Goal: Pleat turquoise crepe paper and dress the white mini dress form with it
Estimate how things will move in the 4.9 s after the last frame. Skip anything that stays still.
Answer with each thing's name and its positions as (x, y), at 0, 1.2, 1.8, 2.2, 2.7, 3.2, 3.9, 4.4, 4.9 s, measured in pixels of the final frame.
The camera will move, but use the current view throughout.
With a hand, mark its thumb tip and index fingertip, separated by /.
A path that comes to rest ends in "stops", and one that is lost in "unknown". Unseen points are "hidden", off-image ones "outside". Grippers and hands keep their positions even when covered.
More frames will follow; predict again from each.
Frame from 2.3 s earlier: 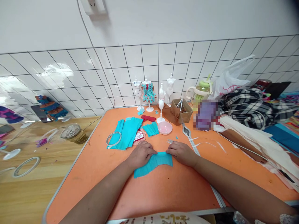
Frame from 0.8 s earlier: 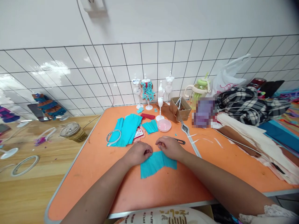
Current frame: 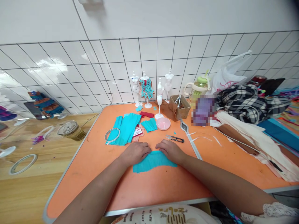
left hand: (149, 152)/(150, 153) (146, 154)/(149, 152) (141, 154)/(142, 155) (141, 153)/(142, 155) (139, 157)/(142, 156) (136, 157)/(141, 158) (156, 169)/(157, 149) (152, 176)/(156, 152) (147, 154)/(151, 152)
right hand: (161, 148)/(157, 149) (155, 152)/(152, 152) (155, 152)/(148, 152) (156, 153)/(148, 153) (155, 154)/(149, 155) (156, 154)/(150, 155) (163, 153)/(156, 152) (177, 161)/(169, 156) (177, 157)/(164, 149)

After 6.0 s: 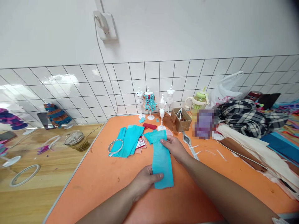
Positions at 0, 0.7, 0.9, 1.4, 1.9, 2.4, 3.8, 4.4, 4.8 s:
turquoise crepe paper strip: (162, 162) (158, 185) (158, 185) (158, 185) (157, 185) (156, 187) (155, 183) stops
left hand: (165, 177)/(168, 176) (153, 157)/(150, 157) (151, 157)/(151, 153) (151, 158)/(152, 158) (150, 157)/(152, 159) (155, 159)/(156, 159) (150, 157)/(150, 158) (147, 157)/(145, 157) (147, 155)/(147, 155)
right hand: (159, 141)/(158, 142) (154, 165)/(155, 167) (160, 158)/(160, 158) (158, 157)/(157, 156) (160, 156)/(159, 157) (159, 158)/(158, 158) (162, 156)/(161, 157) (159, 157)/(163, 156) (180, 148)/(185, 153)

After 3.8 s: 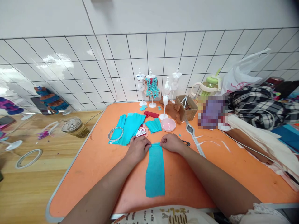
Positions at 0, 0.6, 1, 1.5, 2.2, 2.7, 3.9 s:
long white tape strip: (208, 141) (208, 141) (205, 142) (201, 142) (200, 142) (164, 144) (162, 146)
left hand: (150, 145)/(151, 146) (148, 146)/(145, 145) (147, 144)/(148, 143) (152, 145)/(154, 145) (152, 146)/(155, 146) (152, 146)/(158, 145) (157, 147)/(158, 147)
right hand: (163, 144)/(162, 146) (160, 145)/(164, 145) (183, 138)/(188, 143) (207, 143)/(201, 140) (204, 142)/(199, 141) (173, 142)/(171, 144) (163, 148)/(161, 145)

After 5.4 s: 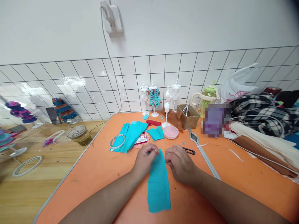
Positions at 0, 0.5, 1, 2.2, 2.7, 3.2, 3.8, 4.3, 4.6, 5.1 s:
long white tape strip: hidden (203, 146) (213, 154) (214, 156) stops
left hand: (157, 149)/(160, 153) (157, 146)/(160, 144) (157, 147)/(160, 145) (164, 154)/(167, 153) (162, 154)/(166, 154) (163, 154)/(167, 153) (163, 155)/(166, 155) (163, 156)/(167, 156) (161, 152)/(164, 153) (158, 151)/(162, 151)
right hand: (169, 157)/(166, 162) (202, 148)/(201, 145) (202, 151)/(203, 146) (167, 151)/(165, 152) (166, 155)/(161, 154) (166, 155)/(164, 154) (167, 156)/(164, 156) (167, 152)/(167, 153) (189, 122)/(191, 122) (192, 109)/(189, 109)

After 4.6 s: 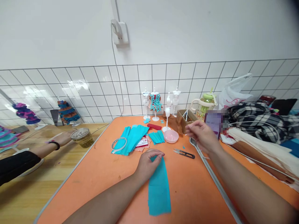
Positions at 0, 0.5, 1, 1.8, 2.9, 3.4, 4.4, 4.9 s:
turquoise crepe paper strip: (159, 185) (159, 185) (159, 185) (159, 185) (159, 185) (170, 196) (173, 199) (174, 200)
left hand: (162, 155)/(165, 155) (160, 153)/(163, 154) (160, 153)/(164, 152) (162, 154)/(166, 154) (162, 154)/(166, 154) (162, 153)/(166, 152) (168, 167)/(170, 161) (165, 166)/(169, 165)
right hand: (188, 125)/(191, 126) (191, 113)/(189, 113) (170, 145)/(165, 142) (166, 153)/(165, 154) (165, 152)/(162, 154) (165, 152)/(162, 151) (171, 155)/(169, 158) (173, 157)/(171, 159)

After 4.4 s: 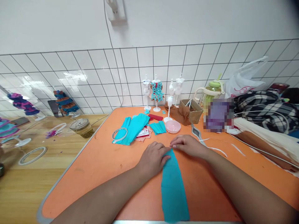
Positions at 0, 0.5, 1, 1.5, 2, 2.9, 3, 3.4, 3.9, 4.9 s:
turquoise crepe paper strip: (173, 185) (174, 186) (171, 186) (169, 186) (168, 186) (165, 185) (165, 184) (165, 184) stops
left hand: (169, 156)/(171, 150) (166, 155)/(170, 154) (166, 154)/(167, 153) (165, 153)/(166, 154) (167, 154)/(168, 153) (168, 153)/(168, 154) (169, 154)/(168, 155) (168, 153)/(168, 154) (167, 153)/(168, 153) (164, 151)/(164, 152)
right hand: (173, 145)/(170, 147) (174, 147)/(172, 149) (172, 150)/(167, 151) (174, 152)/(167, 152) (174, 154)/(169, 154) (178, 156)/(169, 154) (177, 155)/(168, 154) (175, 153)/(169, 152) (172, 154)/(171, 152) (173, 151)/(171, 152)

